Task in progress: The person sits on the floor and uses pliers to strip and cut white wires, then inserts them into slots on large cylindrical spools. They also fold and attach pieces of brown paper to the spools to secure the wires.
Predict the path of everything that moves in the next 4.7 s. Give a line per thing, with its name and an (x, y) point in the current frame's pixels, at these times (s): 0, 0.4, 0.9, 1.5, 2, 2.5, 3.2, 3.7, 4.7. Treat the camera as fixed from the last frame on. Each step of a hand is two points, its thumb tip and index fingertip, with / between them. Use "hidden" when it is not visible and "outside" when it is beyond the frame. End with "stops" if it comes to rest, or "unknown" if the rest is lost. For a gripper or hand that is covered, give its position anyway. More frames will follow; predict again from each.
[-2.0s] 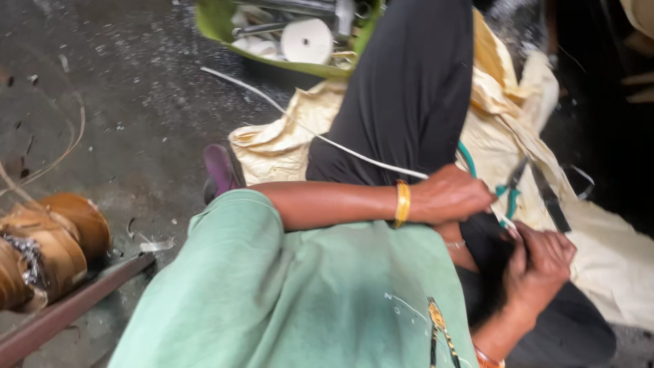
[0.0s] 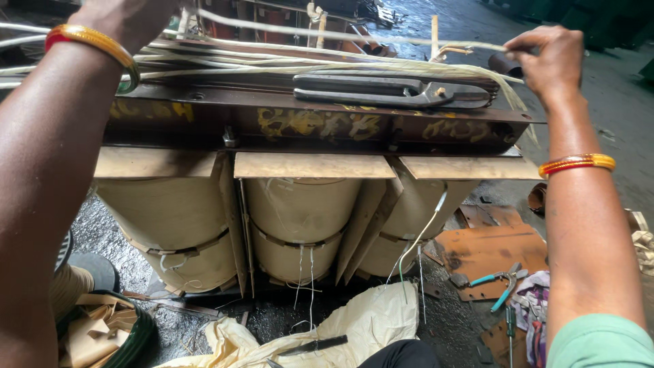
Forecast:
long white sleeved wire: (353, 37) (390, 56) hidden hidden hidden hidden hidden hidden hidden
left hand: (177, 16)/(189, 10) (277, 46)/(284, 36) unknown

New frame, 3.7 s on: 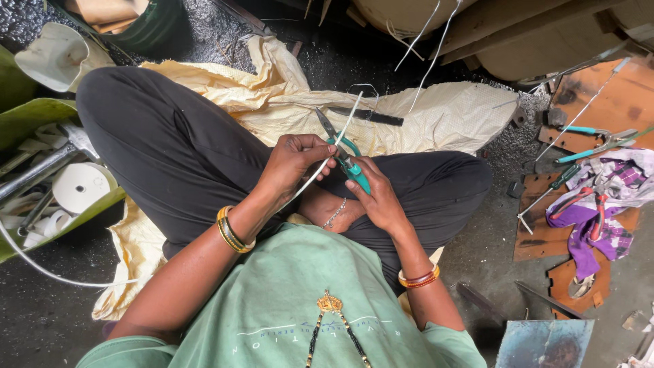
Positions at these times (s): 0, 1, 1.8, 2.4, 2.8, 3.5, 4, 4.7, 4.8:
long white insulating sleeve: (128, 282) (110, 294) (228, 256) stops
teal-handled cutting pliers: (354, 172) (342, 175) (327, 158) stops
short white sleeve piece: hidden hidden (349, 159) (367, 110) (356, 96) (370, 76) (385, 38) (388, 36) (393, 32)
thin silver coil lead wire: (417, 39) (417, 39) (414, 32) (413, 28) (403, 36) (422, 14) (421, 6) (425, 7) (428, 6)
left hand: (332, 149)/(333, 153) (325, 175)/(340, 146) outside outside outside outside outside outside outside
right hand: (347, 182)/(349, 161) (339, 187)/(336, 172) (337, 123)/(342, 121) (369, 84)/(369, 74) (365, 81)/(364, 69) (383, 58)/(381, 50) (405, 16)/(398, 12) (402, 17)/(392, 13) (397, 20)/(388, 21)

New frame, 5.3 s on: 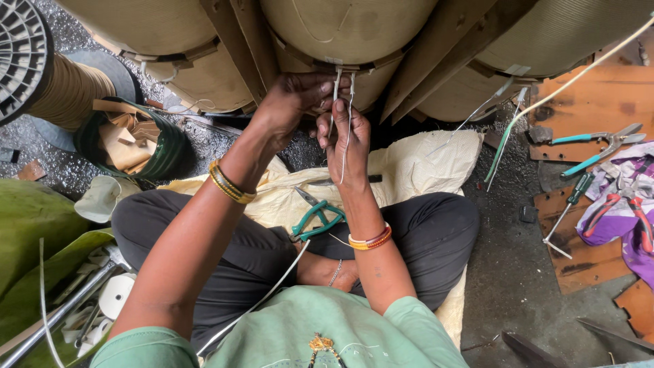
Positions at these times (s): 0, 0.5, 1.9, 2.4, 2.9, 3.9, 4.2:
short white sleeve piece: (334, 100) (336, 106) (338, 105) (330, 106) (328, 112) (332, 89) (337, 77)
thin silver coil lead wire: (335, 97) (337, 111) (335, 133) (326, 131) (325, 126) (325, 118) (328, 114)
left hand: (333, 81)/(347, 85) (345, 78)/(338, 79) (340, 72)/(344, 81) (338, 73)/(346, 87) (338, 72)/(343, 92) (339, 62)/(344, 79) (335, 86)/(346, 98)
right hand: (339, 103)/(322, 110) (330, 126)/(323, 128) (341, 138)/(331, 145) (329, 141)/(326, 145) (323, 143)/(320, 150) stops

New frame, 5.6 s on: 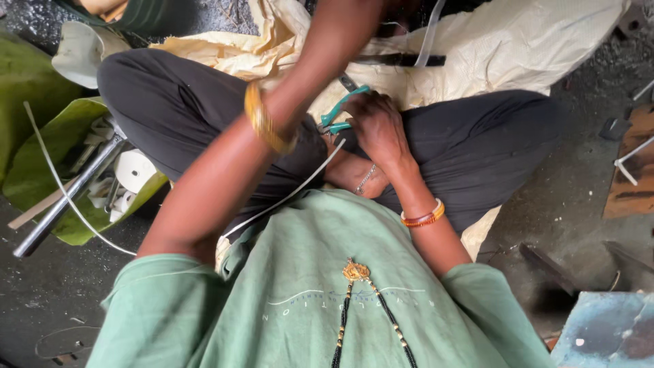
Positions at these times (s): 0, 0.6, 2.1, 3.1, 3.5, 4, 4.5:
long white insulating sleeve: (229, 233) (182, 259) (153, 255) (228, 235) stops
teal-handled cutting pliers: (336, 120) (336, 120) (354, 114) (343, 117) stops
short white sleeve piece: hidden hidden hidden (418, 81) (370, 123) (310, 117) (310, 117)
thin silver coil lead wire: (431, 31) (431, 31) (431, 31) outside outside outside outside
left hand: (400, 20)/(385, 13) (301, 143)/(313, 130) (330, 113)/(350, 87) outside outside outside outside
right hand: (350, 120)/(346, 108) (349, 90)/(359, 69) (345, 122)/(339, 113) (430, 56)/(425, 46) (368, 95)/(365, 88) outside outside

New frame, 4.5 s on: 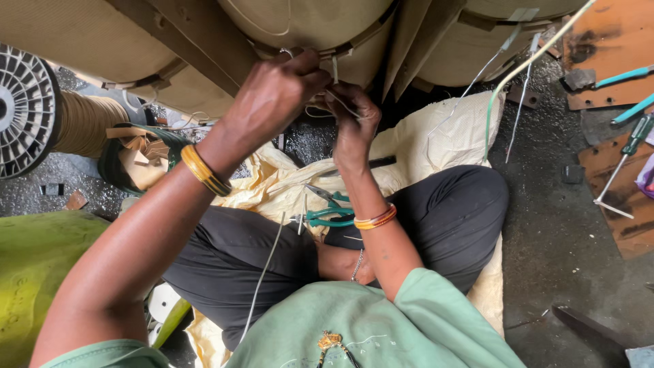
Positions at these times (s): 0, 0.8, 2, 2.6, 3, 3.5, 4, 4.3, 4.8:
thin silver coil lead wire: (340, 100) (359, 96) (338, 102) (333, 98) (314, 100) (315, 102) (312, 105) (308, 107) (315, 107)
left hand: (306, 88)/(322, 79) (320, 81)/(326, 72) (321, 76)/(328, 72) (323, 80)/(331, 74) (327, 78)/(334, 68) (334, 72)/(334, 65) (337, 73)/(335, 69) (340, 70)/(333, 63) (342, 65)/(336, 61)
right hand: (330, 95)/(332, 88) (329, 86)/(322, 87) (343, 99)/(349, 86) (337, 90)/(336, 81) (338, 85)/(344, 82) (362, 99)/(376, 86) (358, 79)/(346, 96) (343, 97)/(353, 99) (358, 87)/(350, 93)

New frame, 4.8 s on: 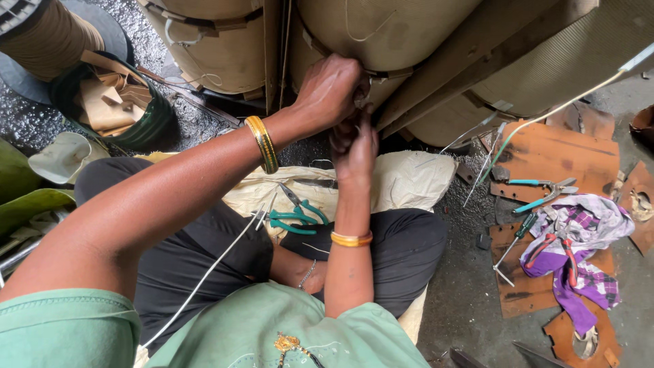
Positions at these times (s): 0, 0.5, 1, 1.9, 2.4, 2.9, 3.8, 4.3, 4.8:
teal-handled cutting pliers: (287, 221) (287, 221) (287, 221) (300, 218) (322, 181) (311, 152) (266, 206) (268, 213) hidden
left hand: (358, 90)/(354, 85) (360, 97)/(352, 84) (363, 90)/(362, 77) (348, 97)/(352, 90) (346, 94)/(349, 88) (343, 100)/(346, 96) (352, 111)/(355, 93) unknown
right hand: (364, 113)/(354, 116) (354, 110)/(348, 108) (358, 115)/(371, 105) (307, 231)/(309, 216) (314, 172)/(311, 165) (319, 138)/(312, 122) (261, 214)/(268, 198) (270, 223)/(274, 207) (261, 223)/(263, 224)

